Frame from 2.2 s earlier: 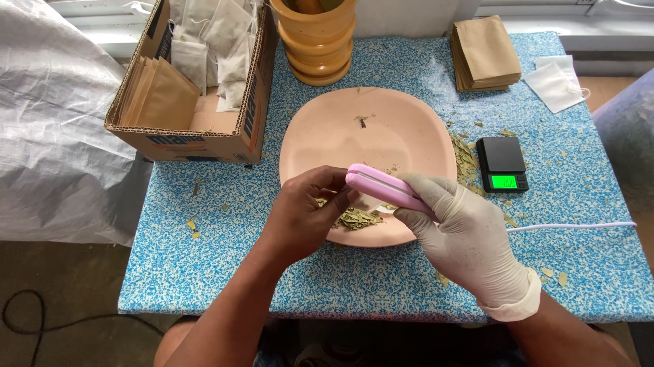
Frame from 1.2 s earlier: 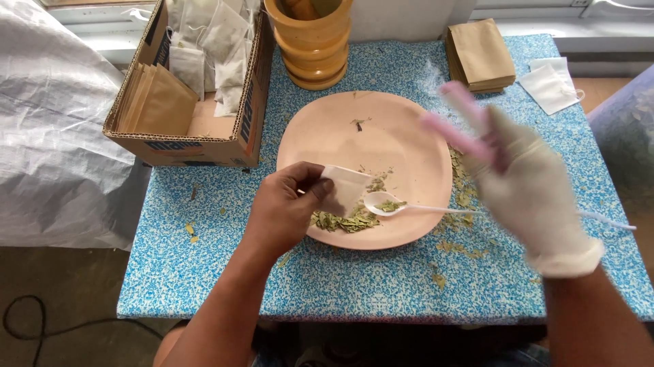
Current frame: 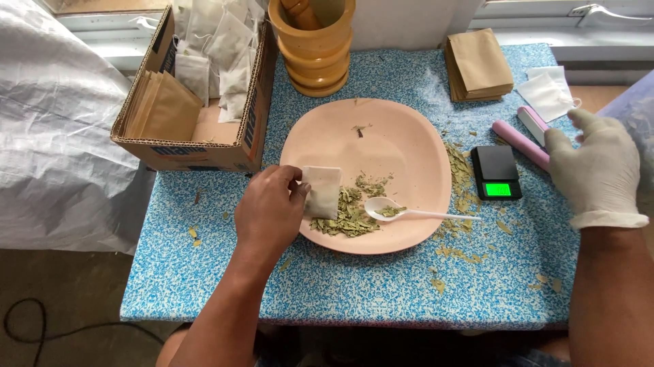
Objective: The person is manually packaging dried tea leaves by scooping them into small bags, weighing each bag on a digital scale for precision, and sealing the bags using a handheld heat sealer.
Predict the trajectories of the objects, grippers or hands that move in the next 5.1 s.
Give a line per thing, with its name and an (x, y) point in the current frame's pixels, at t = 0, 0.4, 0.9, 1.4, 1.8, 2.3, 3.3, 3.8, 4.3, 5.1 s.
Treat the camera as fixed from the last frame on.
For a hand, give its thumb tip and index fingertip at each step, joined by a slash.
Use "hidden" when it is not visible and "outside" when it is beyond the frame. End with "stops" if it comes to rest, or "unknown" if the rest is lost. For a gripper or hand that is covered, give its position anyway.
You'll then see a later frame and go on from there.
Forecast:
brown paper pouch: (480, 60) (480, 60) (482, 57) (493, 42) (364, 174) (348, 175) (359, 193) (348, 169) (361, 185) (365, 186)
left hand: (305, 184)/(301, 178) (307, 173)/(301, 166) (309, 170)/(299, 164) (310, 164)/(306, 158) (327, 174)/(306, 131) (316, 169)/(308, 147) (375, 207)/(362, 174) (353, 212)/(364, 188) (364, 210)/(360, 192) (359, 195)/(351, 187)
right hand: (552, 131)/(573, 112) (517, 83)/(526, 73) (498, 76)/(509, 74) (518, 62)/(518, 60) (402, 175)/(399, 158) (389, 193)/(391, 153) (384, 202)/(381, 169) (367, 216)/(373, 170) (387, 197)/(391, 206) (365, 202)/(371, 193)

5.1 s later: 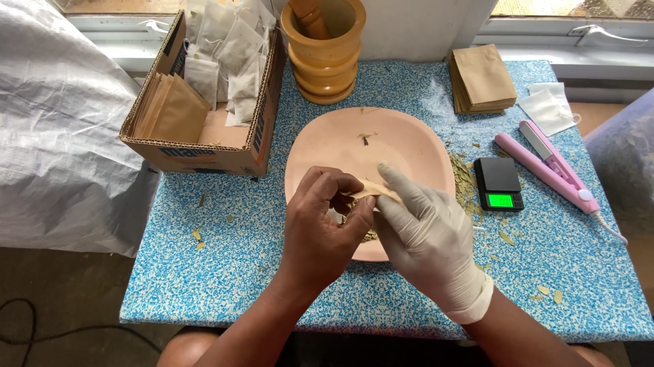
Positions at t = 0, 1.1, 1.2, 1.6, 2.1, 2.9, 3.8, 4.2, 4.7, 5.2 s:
brown paper pouch: (375, 192) (363, 193) (363, 193) (369, 212) (369, 226) (353, 211) (371, 205) (372, 204) (367, 201) (362, 205)
left hand: (368, 201)/(361, 193) (313, 183)/(324, 176) (306, 189)/(316, 174) (328, 206)/(355, 166) (352, 256)/(384, 176) (345, 232)/(364, 174) (312, 211)/(349, 164) (320, 199)/(351, 160) (306, 178)/(318, 168) (321, 177)/(320, 164)
right hand: (373, 208)/(379, 199) (383, 214)/(383, 209) (387, 209)/(385, 214) (396, 219)/(380, 221) (388, 217)/(378, 200) (377, 226)/(377, 235) (411, 215)/(379, 217) (398, 210)/(378, 201) (407, 216)/(376, 213) (389, 225)/(371, 223)

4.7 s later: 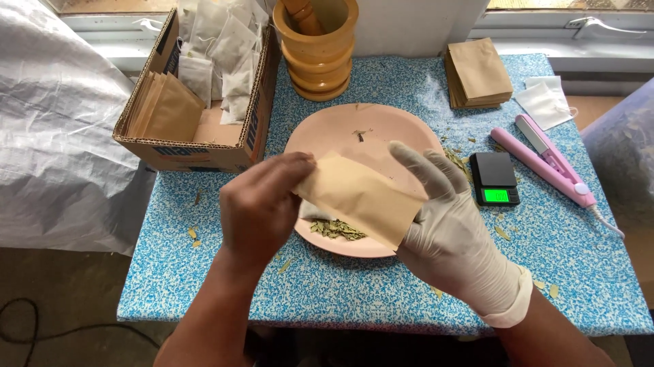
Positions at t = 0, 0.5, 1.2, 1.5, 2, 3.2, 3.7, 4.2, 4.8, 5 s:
filled white tea bag: (314, 212) hidden hidden hidden hidden (326, 206) (317, 208) (330, 196) (388, 180) (387, 181)
brown paper pouch: (360, 198) (355, 202) (344, 219) (347, 214) (357, 234) (282, 188) (279, 188) (285, 188) (331, 190) (335, 190)
left hand: (298, 176)/(310, 165) (313, 175)/(313, 162) (312, 178)/(313, 178) (355, 263)/(345, 165) (335, 259)/(371, 196) (290, 209)/(287, 157) (292, 209)/(284, 159) (293, 212)/(290, 157) (328, 212)/(325, 156) (330, 214)/(329, 155)
right hand: (400, 213)/(368, 210) (383, 222)/(364, 220) (398, 225)/(373, 243) (363, 233)/(362, 211) (395, 226)/(401, 250) (345, 179)/(340, 178) (327, 179)/(320, 174) (331, 181)/(328, 179) (414, 163)/(413, 160) (410, 165)/(407, 162)

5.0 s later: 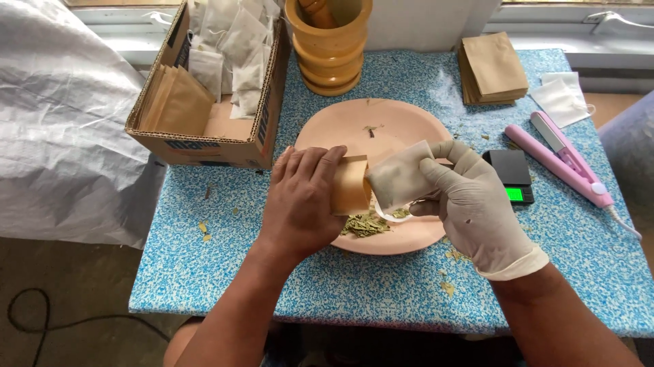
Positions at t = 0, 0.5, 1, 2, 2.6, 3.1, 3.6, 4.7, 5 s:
filled white tea bag: (402, 175) (398, 173) (396, 173) (390, 185) (390, 187) (387, 193) (389, 201) hidden hidden
brown paper pouch: (347, 185) (348, 185) (348, 184) (354, 188) (357, 190) (355, 192) (356, 207) (371, 235) (370, 234)
left hand: (341, 209)/(342, 149) (343, 210)/(341, 148) (342, 212)/(341, 147) (348, 214)/(348, 150) (348, 216)/(351, 152) (347, 224)/(352, 154) (356, 239)/(368, 171) (360, 256)/(400, 204) (359, 253)/(398, 210)
right hand: (425, 160)/(421, 157) (418, 165)/(417, 159) (416, 166)/(417, 160) (390, 188)/(387, 178) (395, 190)/(399, 176) (404, 176)/(398, 163) (397, 204)/(380, 211) (398, 229)/(370, 205) (393, 229)/(370, 217)

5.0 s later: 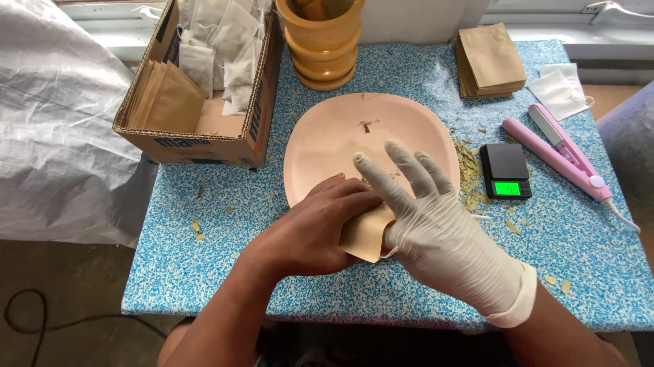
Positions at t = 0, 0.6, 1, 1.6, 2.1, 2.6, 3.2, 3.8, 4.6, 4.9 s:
brown paper pouch: (364, 232) (355, 220) (358, 226) (373, 241) (369, 238) (353, 220) (353, 218) (346, 211) (354, 223) (356, 226)
left hand: (352, 252)/(392, 207) (350, 249)/(378, 182) (353, 252)/(387, 190) (359, 266)/(398, 209) (359, 262)/(395, 207) (348, 252)/(381, 183) (347, 253)/(378, 182) (344, 241)/(369, 176) (351, 254)/(383, 187) (357, 254)/(386, 191)
right hand: (387, 227)/(363, 215) (387, 251)/(378, 228) (385, 227)/(390, 221) (400, 233)/(371, 198) (394, 237)/(363, 193) (376, 239)/(380, 230) (369, 240)/(374, 236) (401, 199)/(396, 177) (364, 246)/(379, 244) (367, 248)/(388, 240)

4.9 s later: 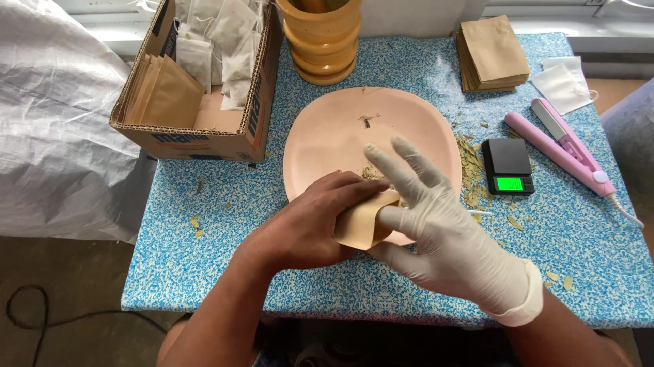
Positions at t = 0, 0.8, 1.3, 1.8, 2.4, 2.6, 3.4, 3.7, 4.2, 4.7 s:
pink handheld heat sealer: (561, 149) (561, 149) (561, 149) (561, 149) (561, 149) (561, 149) (561, 149) (561, 149) (568, 144) (564, 135)
brown paper pouch: (357, 221) (358, 225) (355, 220) (354, 180) (372, 188) (370, 192) (371, 197) (369, 192) (363, 186) (365, 187)
left hand: (357, 250)/(387, 186) (361, 249)/(391, 190) (355, 251)/(387, 184) (362, 210)/(341, 128) (362, 187)/(362, 156) (361, 184)/(361, 180) (359, 176)/(362, 184) (355, 173)/(359, 175) (354, 165)/(356, 173) (359, 163)/(359, 173)
right hand: (368, 243)/(389, 236) (369, 250)/(395, 245) (379, 243)/(378, 227) (396, 198)/(398, 160) (409, 179)/(418, 135) (401, 183)/(414, 136) (398, 182)/(415, 138) (420, 162)/(430, 123) (555, 146)/(574, 124) (547, 151)/(574, 126)

